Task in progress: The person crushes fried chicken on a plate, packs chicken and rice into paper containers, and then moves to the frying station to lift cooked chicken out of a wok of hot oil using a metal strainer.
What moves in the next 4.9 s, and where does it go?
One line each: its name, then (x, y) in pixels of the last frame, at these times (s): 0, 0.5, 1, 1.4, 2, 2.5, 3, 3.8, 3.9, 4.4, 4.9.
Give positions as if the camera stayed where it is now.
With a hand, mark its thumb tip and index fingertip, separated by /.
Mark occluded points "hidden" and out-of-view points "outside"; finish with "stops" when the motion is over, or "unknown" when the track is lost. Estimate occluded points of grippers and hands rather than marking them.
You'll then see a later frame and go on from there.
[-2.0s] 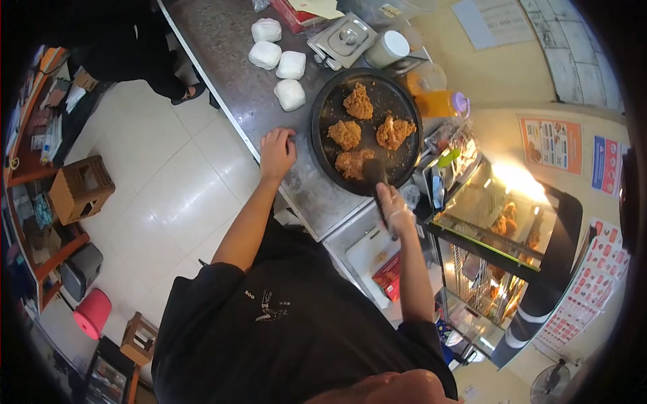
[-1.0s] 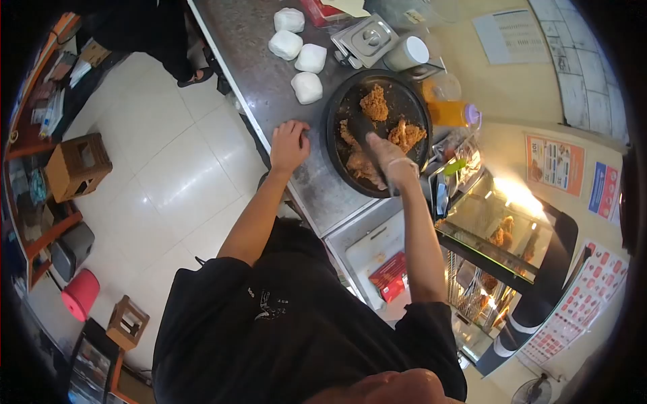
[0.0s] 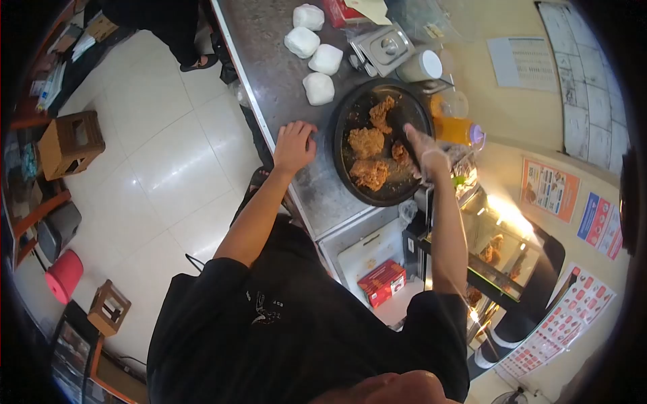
black stone pestle: (398, 123) (382, 128) (394, 110) (398, 107) (413, 120) (390, 108) (419, 113) (422, 123) stops
left hand: (310, 139)/(314, 131) (309, 137)/(313, 129) (310, 140)/(314, 131) (310, 142)/(314, 133) (311, 139)/(314, 131) (311, 141)/(314, 132) (311, 140)/(315, 132) (388, 273)/(391, 271) (391, 287)/(395, 284) (388, 285)/(384, 268) (392, 297)/(397, 277)
right hand: (412, 127)/(413, 137) (388, 135)/(402, 141) (401, 125)/(412, 125) (407, 111)/(410, 132) (423, 126)/(409, 149) (405, 111)/(396, 130) (418, 126)/(434, 128) (444, 319)/(440, 317) (431, 331)/(426, 328) (391, 299)/(403, 297) (392, 307)/(403, 299)

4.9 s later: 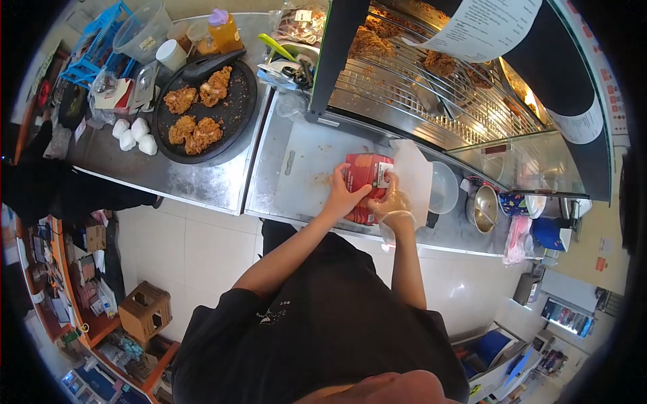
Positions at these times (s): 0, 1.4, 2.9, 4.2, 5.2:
fried chicken piece: (203, 135) (203, 135) (201, 122) (114, 196) (90, 152)
white wrapped rice ball: (148, 144) (148, 144) (148, 144) (101, 162) (92, 167)
red paper takeaway box: (368, 185) (287, 184) (149, 189) (131, 194) (103, 156)
red paper takeaway box: hidden (413, 180) (311, 175) stops
left hand: (368, 188)/(346, 163) (273, 184)/(278, 173) (134, 204)/(138, 199) (123, 213)/(129, 208) (97, 175)/(100, 177)
right hand: (370, 198)/(387, 175) (454, 181)/(452, 180) (199, 131)/(204, 118) (114, 165)/(109, 154) (196, 152)/(194, 148)

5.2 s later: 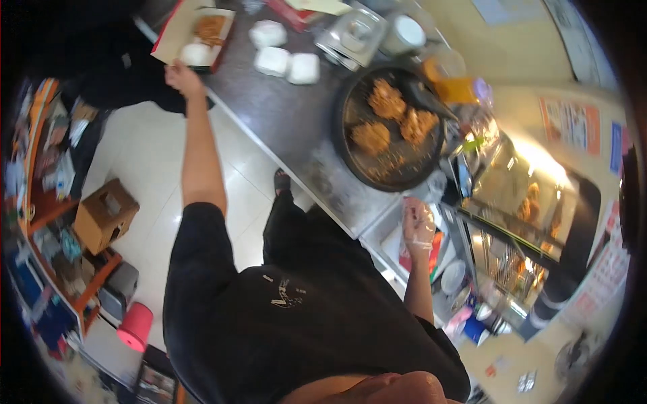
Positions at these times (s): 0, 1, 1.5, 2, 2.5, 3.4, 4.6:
fried chicken piece: (209, 29) (180, 8) stops
white wrapped rice ball: (196, 54) (252, 64) hidden hidden hidden hidden hidden
white wrapped rice ball: (302, 69) (302, 69) (302, 69) (302, 69) (302, 69) (296, 64) (209, 139)
red paper takeaway box: (200, 38) (162, 7) stops
red paper takeaway box: (431, 250) (420, 253) (386, 225) (392, 239) (352, 220) (206, 198) (203, 117)
red paper takeaway box: hidden hidden (449, 252) (436, 235) stops
left hand: (180, 61)/(179, 64) (420, 249)/(419, 214) (381, 212)/(378, 179) (388, 241)/(376, 184) (325, 212)/(326, 178) (220, 217)/(176, 191) (194, 139)/(183, 140)
right hand: (411, 210)/(409, 202) (426, 258)/(424, 261) (460, 271)/(460, 267) (399, 237)/(394, 236) (456, 259)/(451, 253) (288, 74)/(296, 54) (265, 75)/(264, 53)

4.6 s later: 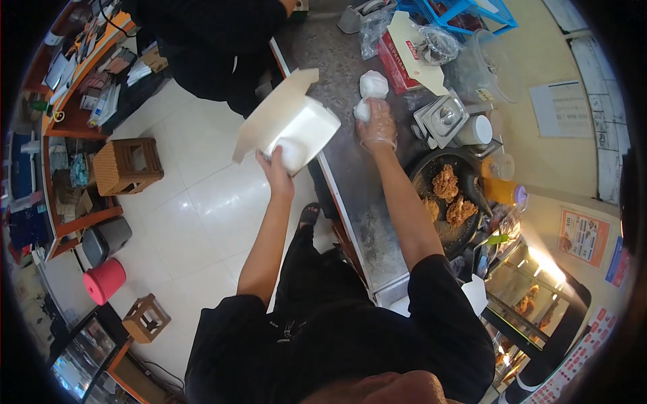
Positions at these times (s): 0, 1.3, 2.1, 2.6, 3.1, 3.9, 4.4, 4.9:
fried chicken piece: (431, 209) (431, 209) (431, 209) (431, 209) (431, 209) (431, 209) (437, 205) (450, 108)
white wrapped rice ball: (290, 155) hidden hidden hidden hidden hidden (320, 60) (320, 60)
white wrapped rice ball: (364, 111) hidden (314, 158) (329, 121) (340, 118) stops
white wrapped rice ball: (373, 85) (373, 85) (372, 83) (378, 155) (441, 321) (360, 270) (318, 218) (343, 200)
red paper takeaway box: (301, 133) (335, 50) stops
red paper takeaway box: hidden (455, 295) (332, 143) (340, 107) (354, 110) stops
red paper takeaway box: (440, 310) (440, 310) (440, 310) (440, 310) (440, 310) (382, 271) (337, 214) (360, 201)
left hand: (280, 148)/(263, 142) (454, 300)/(462, 273) (309, 154)/(289, 145) (322, 115)/(296, 109) (417, 287)/(421, 277) (360, 267)/(360, 256) (306, 215)/(305, 203) (336, 195)/(329, 180)
right hand: (361, 121)/(369, 102) (443, 301)/(457, 292) (378, 88)/(388, 75) (377, 176)/(404, 159) (436, 324)/(450, 318) (421, 319)/(428, 311) (438, 212)/(445, 200) (444, 119)/(453, 93)

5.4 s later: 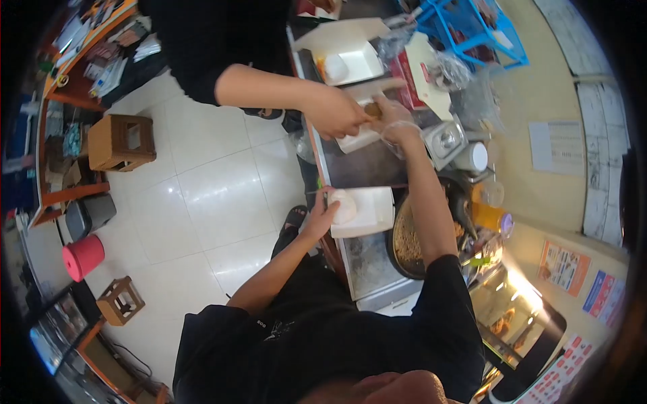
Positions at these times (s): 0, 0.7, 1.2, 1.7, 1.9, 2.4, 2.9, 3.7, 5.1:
fried chicken piece: hidden (447, 227) (445, 249) (361, 173) (373, 171) stops
fried chicken piece: (437, 202) (437, 202) (437, 202) (437, 202) (437, 202) (441, 197) (418, 79) (392, 70) hidden
white wrapped rice ball: (342, 207) (339, 194) (336, 186) (337, 187) (348, 177) stops
red paper takeaway box: (360, 211) (381, 191) (365, 190) (359, 190) (378, 182) stops
left hand: (336, 202)/(332, 190) (340, 193)/(336, 178) (332, 180)/(319, 169) (331, 183)/(321, 168) (333, 182)/(322, 168) (334, 179)/(323, 164) (336, 174)/(324, 158) (335, 192)/(318, 169) (487, 265)/(507, 258)
right hand: (376, 121)/(379, 100) (438, 227)/(455, 221) (451, 254)/(455, 245) (366, 189)/(367, 172) (410, 195)/(421, 183) (435, 198)/(452, 187) (417, 78)/(418, 62) (434, 151)/(446, 127) (405, 352)/(409, 346)

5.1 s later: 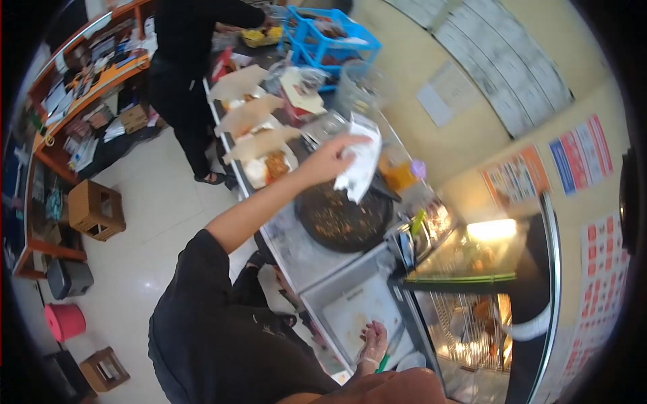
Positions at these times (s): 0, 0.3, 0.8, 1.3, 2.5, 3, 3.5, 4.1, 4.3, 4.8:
white paper receipt: (360, 157) (278, 65) hidden hidden hidden hidden hidden hidden hidden hidden
sliding glass warmer door: hidden hidden hidden (500, 384) (465, 349) (463, 323) (456, 316) stops
left hand: (351, 156)/(366, 141) (275, 63)/(277, 53) (273, 56)/(269, 45) (376, 346)/(387, 354) (449, 348)/(462, 343) (443, 318)/(456, 312) outside/(376, 394) (373, 329)/(376, 332) (360, 309)/(369, 312) (347, 190)/(351, 206)
right hand: (369, 329)/(373, 323) (333, 283)/(334, 276) (322, 284)/(325, 279) (352, 339)/(358, 334) (366, 397)/(374, 391) (369, 395)/(378, 389) (406, 376)/(424, 379) (367, 332)/(389, 332) (349, 327)/(375, 324) (344, 350)/(345, 344)

